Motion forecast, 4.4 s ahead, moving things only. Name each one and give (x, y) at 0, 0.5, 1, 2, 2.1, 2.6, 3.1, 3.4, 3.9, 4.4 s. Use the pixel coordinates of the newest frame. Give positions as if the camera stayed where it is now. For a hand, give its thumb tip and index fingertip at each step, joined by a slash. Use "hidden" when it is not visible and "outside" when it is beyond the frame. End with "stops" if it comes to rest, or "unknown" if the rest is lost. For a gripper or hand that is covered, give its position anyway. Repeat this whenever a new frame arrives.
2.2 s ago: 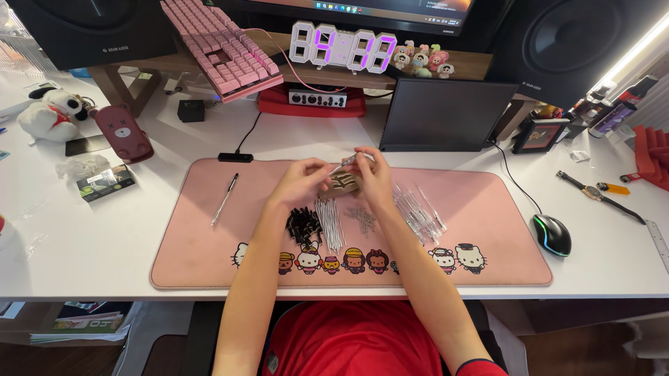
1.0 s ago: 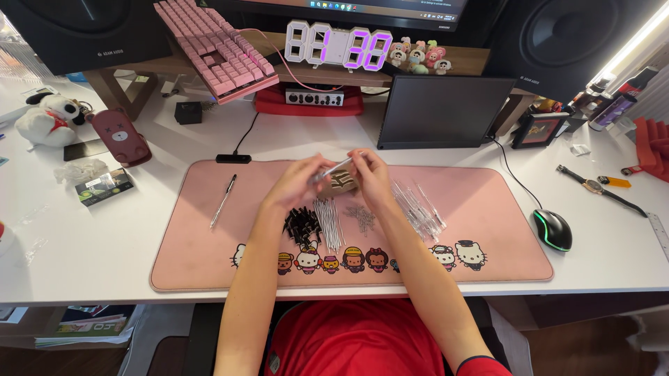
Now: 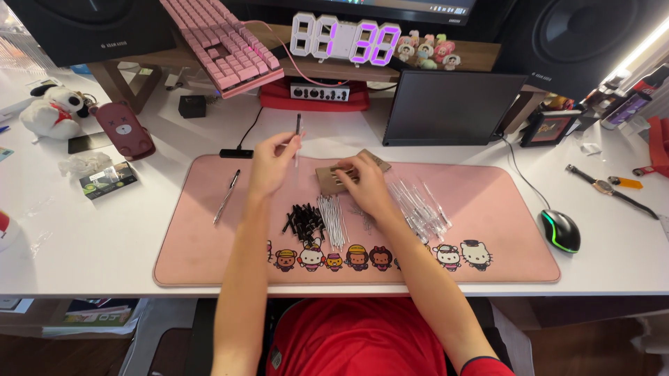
assembled clear pen with black tip: (297, 139) (254, 175) (235, 189) stops
brown patterned cloth: (333, 180) (334, 178) (346, 166) (343, 175) (343, 175) (343, 175) (329, 177) (332, 174) (347, 164) (349, 166)
clear pen barrel: (437, 204) (437, 204) (437, 204) (420, 148) (419, 143) (339, 156) (295, 124) (310, 128) (342, 146) (347, 153)
left hand: (300, 137)/(301, 134) (250, 182)/(244, 180) (312, 177)/(307, 177) (337, 171)/(332, 170) (342, 168)/(342, 164) (332, 152)/(338, 154) (291, 141)/(294, 142) (302, 145)/(307, 146) (336, 163)/(337, 162) (339, 167)/(335, 165)
right hand: (336, 173)/(339, 164) (334, 184)/(335, 177) (343, 169)/(347, 162) (436, 181)/(438, 187) (420, 159)/(426, 157) (339, 146)/(343, 142) (325, 183)/(329, 174) (331, 172)/(330, 165) (345, 153)/(347, 145) (343, 156)/(337, 156)

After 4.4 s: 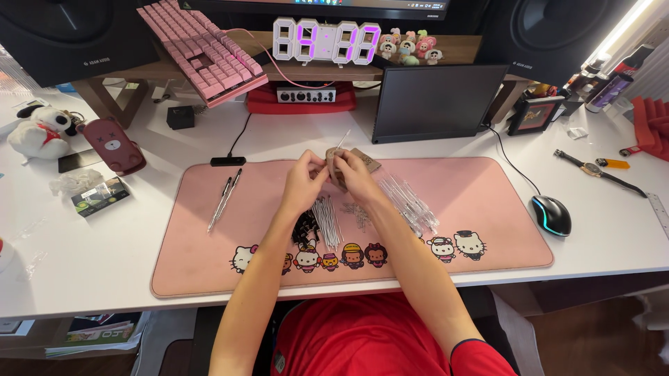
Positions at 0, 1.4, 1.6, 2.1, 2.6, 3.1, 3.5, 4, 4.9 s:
brown patterned cloth: (338, 166) (351, 161) (338, 162) (341, 164) (351, 163) (349, 164) (341, 165) stops
clear pen barrel: (336, 153) (340, 156) (327, 162) (331, 164) (338, 162) (328, 156) (306, 147) (328, 155) (331, 161)
left hand: (329, 168)/(325, 165) (336, 169)/(328, 168) (334, 167)/(326, 165) (333, 167)/(326, 166) (332, 171)/(328, 171) (319, 157)/(318, 158) (306, 146)/(307, 140) (329, 159)/(329, 157) (333, 168)/(327, 164)
right hand: (333, 156)/(326, 157) (362, 141)/(355, 139) (343, 150)/(336, 156) (344, 152)/(339, 154) (365, 146)/(357, 146) (363, 146)/(359, 145) (351, 148)/(348, 148) (347, 148)/(344, 148) (342, 151)/(335, 159)

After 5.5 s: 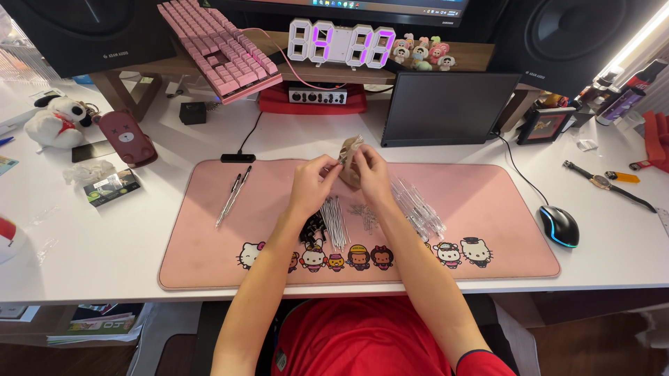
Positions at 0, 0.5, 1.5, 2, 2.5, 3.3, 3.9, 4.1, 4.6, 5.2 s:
clear pen barrel: (346, 158) (349, 159) (346, 157) (322, 140) (308, 148) (315, 151) (335, 150) (339, 153) (342, 155) (347, 156)
left hand: (341, 165)/(342, 166) (341, 169)/(342, 168) (338, 165)/(343, 167) (318, 149)/(313, 143) (305, 141)/(306, 142) (314, 142)/(317, 143) (320, 149)/(318, 147) (326, 152)/(324, 148) (329, 154)/(327, 151) (336, 159)/(333, 155)
right hand: (357, 149)/(350, 154) (370, 143)/(364, 145) (369, 141)/(369, 146) (352, 146)/(352, 137) (368, 204)/(363, 201) (362, 184)/(360, 181) (372, 152)/(374, 147) (375, 151)/(377, 148) stops

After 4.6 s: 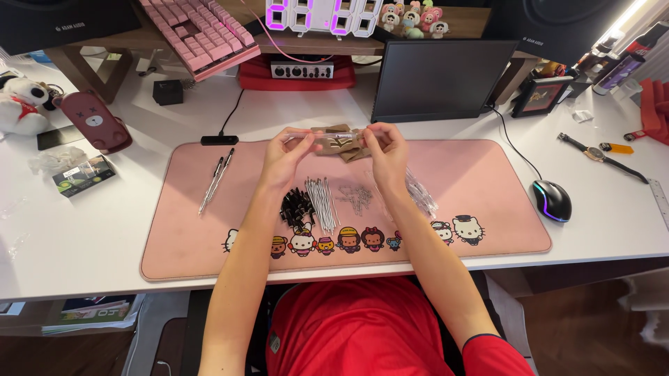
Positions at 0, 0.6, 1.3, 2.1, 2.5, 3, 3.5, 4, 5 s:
brown patterned cloth: (334, 141) (334, 141) (334, 141) (334, 141) (334, 141) (334, 141) (325, 142) stops
clear pen barrel: (329, 136) (333, 137) (353, 150) (346, 146) (346, 145) (336, 148) (286, 144) (277, 155) hidden
left hand: (315, 134)/(312, 131) (322, 141)/(319, 136) (338, 161)/(341, 167) (332, 150)/(336, 159) (336, 158)/(335, 159) (337, 158)/(337, 150) (288, 151)/(282, 148) (279, 161)/(270, 163) (281, 150)/(275, 153)
right hand: (366, 131)/(368, 127) (369, 132)/(368, 126) (378, 130)/(374, 124) (376, 130)/(365, 127) (363, 135)/(363, 119) (342, 143)/(346, 131) (325, 148)/(327, 134) (326, 150)/(326, 145) (328, 186)/(335, 186)

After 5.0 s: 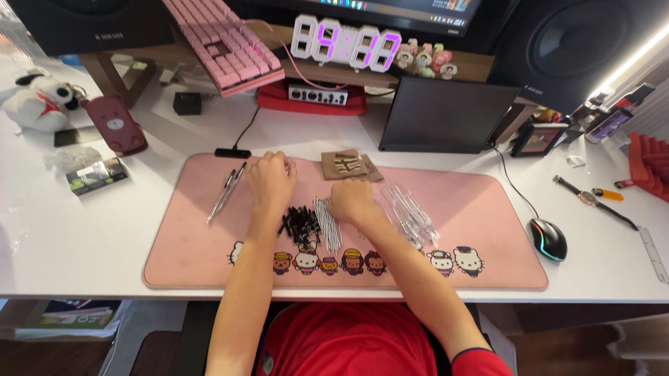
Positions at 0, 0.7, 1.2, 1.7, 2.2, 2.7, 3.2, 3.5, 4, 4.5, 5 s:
brown patterned cloth: (343, 164) (343, 164) (343, 164) (335, 166) (339, 163) (352, 155) (347, 158) (352, 159) (355, 157) stops
white ink refill: hidden (340, 189) (323, 159) (316, 147) (319, 147) (343, 152) (345, 158) (348, 161) (346, 167) (348, 170) (328, 162)
left hand: (292, 166)/(286, 168) (323, 163)/(327, 173) (316, 161)/(321, 166) (315, 163)/(319, 167) (315, 163)/(321, 167) (342, 165)/(342, 169) (343, 173)/(341, 175) (345, 175)/(344, 177) (345, 176)/(342, 179) (345, 176)/(343, 181) (340, 161)/(341, 152)
right hand: (333, 205)/(341, 206) (340, 166)/(345, 169) (335, 155)/(337, 151) (332, 174)/(336, 163) (339, 164)/(342, 159) (355, 156)/(353, 153) (346, 163)/(341, 163) (351, 162)/(349, 168) (355, 156)/(351, 163) stops

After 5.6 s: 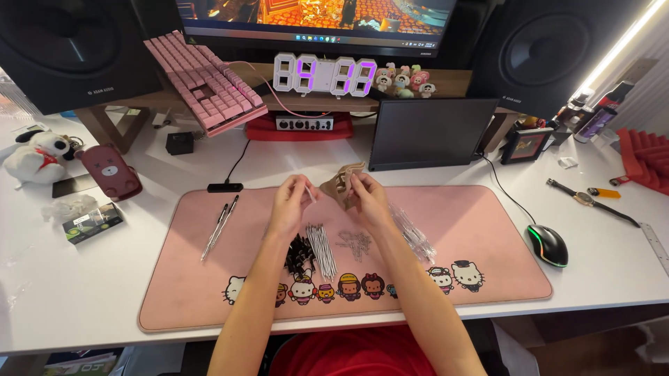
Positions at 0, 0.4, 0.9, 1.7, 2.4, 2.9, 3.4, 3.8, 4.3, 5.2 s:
white ink refill: (309, 192) (328, 185) (332, 191) (342, 180) (337, 193) (341, 183) (337, 192) (339, 182) (338, 193) (340, 185)
left hand: (303, 177)/(313, 184) (333, 191)/(330, 198) (334, 197)/(332, 198) (332, 203)/(332, 198) stops
right hand: (352, 176)/(349, 182) (335, 186)/(332, 187) (340, 187)/(336, 191) (342, 182)/(341, 187) (349, 179)/(346, 184) (339, 184)/(339, 190) (348, 181)/(343, 184) (338, 186)/(337, 190) (352, 180)/(348, 186) (341, 185)/(339, 190)

